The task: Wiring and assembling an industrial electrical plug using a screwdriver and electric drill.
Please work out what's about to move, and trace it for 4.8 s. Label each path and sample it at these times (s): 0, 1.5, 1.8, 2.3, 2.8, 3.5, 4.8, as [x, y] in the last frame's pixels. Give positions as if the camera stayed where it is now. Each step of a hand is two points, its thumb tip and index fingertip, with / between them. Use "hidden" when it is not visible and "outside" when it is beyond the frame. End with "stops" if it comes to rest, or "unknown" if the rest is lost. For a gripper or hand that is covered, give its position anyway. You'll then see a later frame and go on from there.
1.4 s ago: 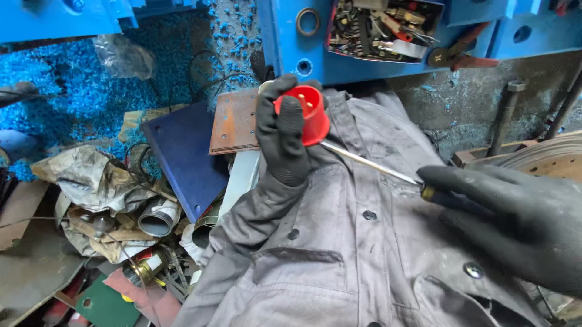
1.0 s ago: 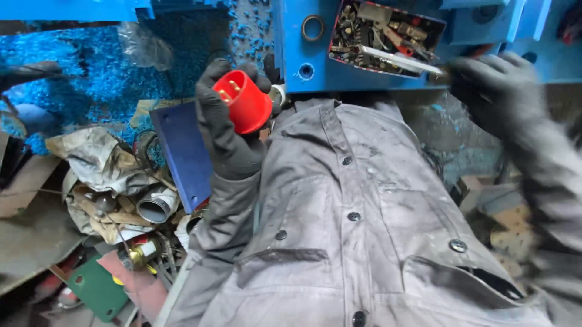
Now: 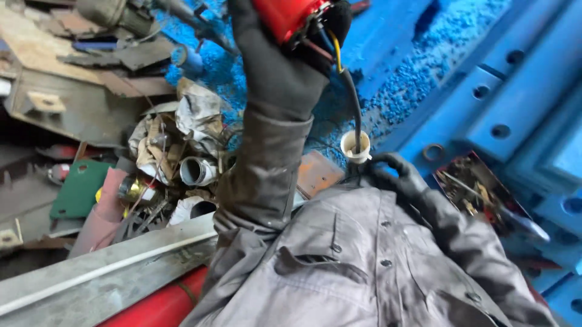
red industrial plug: [289, 16] [300, 40] [277, 61] [260, 89] [263, 75] [424, 38] [534, 224]
white plug housing: [356, 146] [319, 56] [303, 59] [275, 76] [282, 68] hidden [448, 195]
grey power cable: [353, 102] [309, 75] [297, 76] [275, 88] [280, 81] hidden [477, 277]
small black cable clamp: hidden hidden hidden hidden hidden [429, 95] outside
left hand: outside [282, 48]/[310, 51] [263, 72]/[277, 69] [247, 99]/[265, 96] [250, 84]/[269, 78] [430, 72]/[430, 61] [500, 197]/[541, 249]
right hand: [376, 169]/[375, 150] [317, 91]/[316, 92] [313, 60]/[311, 57] unknown

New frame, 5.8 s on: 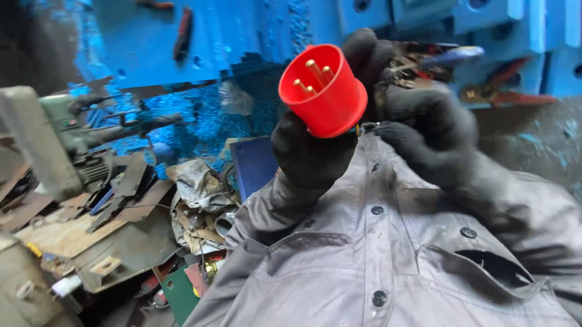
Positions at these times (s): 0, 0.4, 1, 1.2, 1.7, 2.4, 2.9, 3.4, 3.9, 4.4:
red industrial plug: [323, 91] [280, 83] [230, 120] [228, 126] [231, 124] [238, 124] [254, 114] [231, 114] [240, 99] [239, 81]
white plug housing: hidden hidden [306, 116] hidden hidden hidden [299, 105] hidden hidden hidden
grey power cable: hidden hidden [299, 147] [295, 153] [293, 151] [292, 157] [299, 147] hidden hidden hidden
small black cable clamp: [373, 125] [334, 108] [293, 136] [271, 132] [264, 116] [274, 119] [280, 122] [274, 133] [288, 124] [288, 112]
left hand: [289, 110]/[356, 61] [298, 95]/[278, 71] [201, 139]/[220, 92] [194, 147]/[219, 99] [195, 143]/[232, 91] [193, 136]/[230, 93] [216, 117]/[256, 94] [201, 124]/[213, 99] [236, 100]/[231, 83] [257, 85]/[232, 68]
right hand: [384, 136]/[394, 113] [341, 127]/[353, 109] [310, 155]/[304, 140] [295, 139]/[285, 123] [285, 139]/[272, 109] [289, 131]/[276, 109] [299, 141]/[290, 122] [284, 138]/[279, 118] [302, 135]/[295, 118] [295, 122]/[303, 107]

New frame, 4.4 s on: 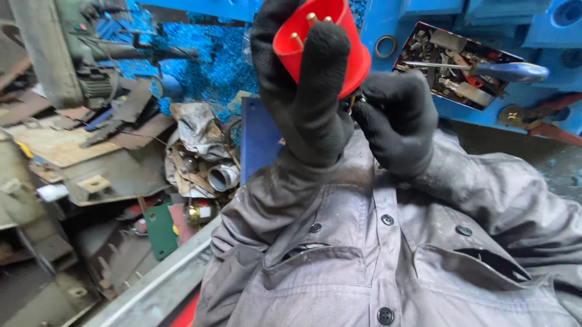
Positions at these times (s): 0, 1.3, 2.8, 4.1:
red industrial plug: [323, 47] [400, 199] [404, 209] [403, 205]
white plug housing: hidden [512, 129] [489, 110] [481, 115]
grey power cable: hidden [531, 144] [505, 145] [492, 145]
small black cable clamp: [356, 98] [463, 197] [469, 183] [460, 172]
left hand: [343, 59]/[321, 26] [447, 207]/[443, 206] [450, 192]/[452, 204] [448, 184]/[454, 195]
right hand: [360, 112]/[378, 97] [471, 205]/[466, 192] [479, 205]/[487, 178] [482, 195]/[481, 168]

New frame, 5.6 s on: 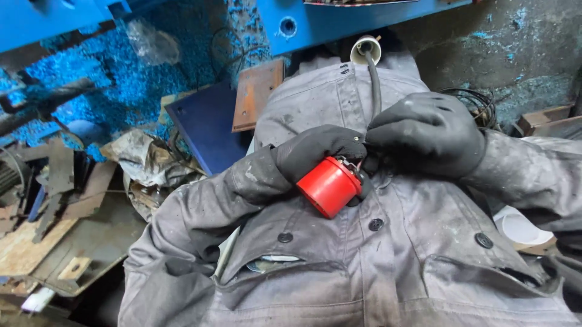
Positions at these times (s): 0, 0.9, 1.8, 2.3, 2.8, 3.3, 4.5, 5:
red industrial plug: [329, 186] [330, 192] [324, 192] [322, 193] [323, 199] [326, 194] [349, 227] [347, 229]
white plug housing: [366, 51] [362, 56] [360, 51] [367, 50] [370, 54] [376, 58] [396, 51] [397, 55]
grey power cable: [376, 89] [370, 94] [353, 89] [350, 87] [351, 91] [351, 89] [373, 102] [374, 104]
small black cable clamp: [360, 140] [358, 143] [352, 134] [348, 133] [346, 137] [344, 132] [366, 169] [365, 175]
left hand: [354, 176]/[364, 166] [348, 177]/[354, 161] [352, 180]/[365, 130] [338, 156]/[354, 128] [336, 132]/[358, 148] [338, 128]/[359, 141] [358, 155]/[354, 168] [355, 170]/[349, 173]
right hand: [387, 156]/[377, 135] [405, 149]/[366, 135] [382, 138]/[363, 123] [366, 143]/[356, 121] [361, 146]/[352, 127] [353, 149]/[346, 128] [380, 172]/[377, 154] [386, 193]/[379, 164]

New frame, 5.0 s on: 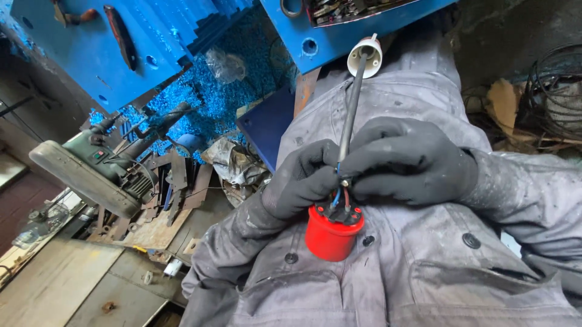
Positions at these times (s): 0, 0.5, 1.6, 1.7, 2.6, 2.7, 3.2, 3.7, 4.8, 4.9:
red industrial plug: [334, 231] [334, 229] [332, 234] [333, 233] [336, 238] [337, 239] [336, 239] [331, 236] [353, 159] [348, 159]
white plug housing: [365, 57] [361, 58] [363, 63] [363, 63] [371, 60] [372, 60] [367, 64] [372, 56] [307, 68] [308, 69]
grey power cable: [352, 109] [349, 108] [352, 115] [353, 114] [353, 114] [354, 115] [350, 116] [347, 115] [311, 84] [308, 84]
small black cable clamp: [345, 181] [349, 173] [346, 183] [347, 183] [346, 187] [347, 189] [347, 186] hidden [335, 110] [331, 108]
left hand: [335, 177]/[339, 178] [338, 168]/[344, 168] [337, 178]/[347, 173] [338, 179]/[349, 174] [338, 186]/[349, 178] [338, 187]/[349, 179] [338, 186]/[348, 177] [338, 174]/[345, 175] [333, 115]/[338, 110] [328, 117]/[335, 113]
right hand: [364, 197]/[348, 172] [355, 183]/[354, 158] [362, 195]/[349, 169] [369, 195]/[352, 171] [364, 197]/[356, 170] [366, 201]/[355, 172] [359, 199]/[354, 171] [387, 177]/[373, 144] [499, 83]/[497, 66] [501, 112]/[500, 96]

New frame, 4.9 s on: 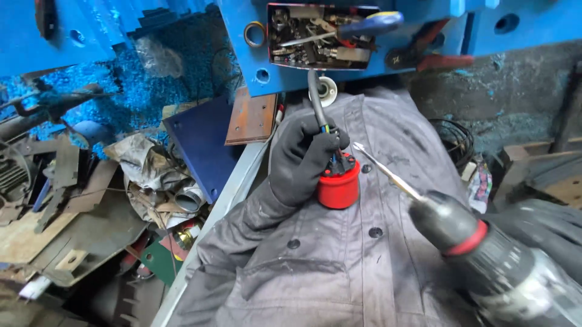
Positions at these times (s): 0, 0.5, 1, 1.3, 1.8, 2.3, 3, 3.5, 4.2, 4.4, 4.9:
red industrial plug: [338, 184] [336, 200] [335, 196] [327, 196] [303, 192] [300, 193] [302, 196] [306, 195] [305, 197] [303, 198] [301, 200]
white plug housing: [323, 92] [326, 97] [319, 94] [311, 94] [300, 87] [299, 88] [304, 92] [306, 89] [307, 87] [304, 87] [299, 89]
grey power cable: [317, 105] [319, 116] [312, 119] [308, 125] [299, 125] [299, 126] [304, 132] [306, 130] [311, 128] [309, 130] [315, 131]
small black cable clamp: [333, 134] [333, 149] [327, 155] [319, 163] [301, 167] [299, 171] [302, 177] [302, 175] [300, 177] stops
cordless drill with screwdriver bit: [500, 268] [471, 285] [457, 291] [449, 306] [425, 317] [417, 319] [391, 321] [394, 321] [396, 323] [398, 324] [411, 325]
left hand: [330, 141]/[334, 139] [326, 155]/[334, 148] [323, 167]/[331, 155] [326, 171]/[327, 160] [311, 179]/[307, 159] [309, 182]/[304, 164] [312, 187]/[307, 165] [310, 187]/[308, 164] [303, 187]/[309, 170] [301, 186]/[306, 169] [303, 188]/[308, 176]
right hand: [424, 171]/[425, 158] [399, 231]/[401, 221] [401, 241]/[402, 231] [401, 245]/[402, 236] [388, 258]/[389, 250] [381, 263]/[382, 256] [377, 265]/[377, 259] [377, 267]/[376, 262] [381, 270]/[379, 265] [382, 270]/[380, 267] [387, 270]/[384, 267]

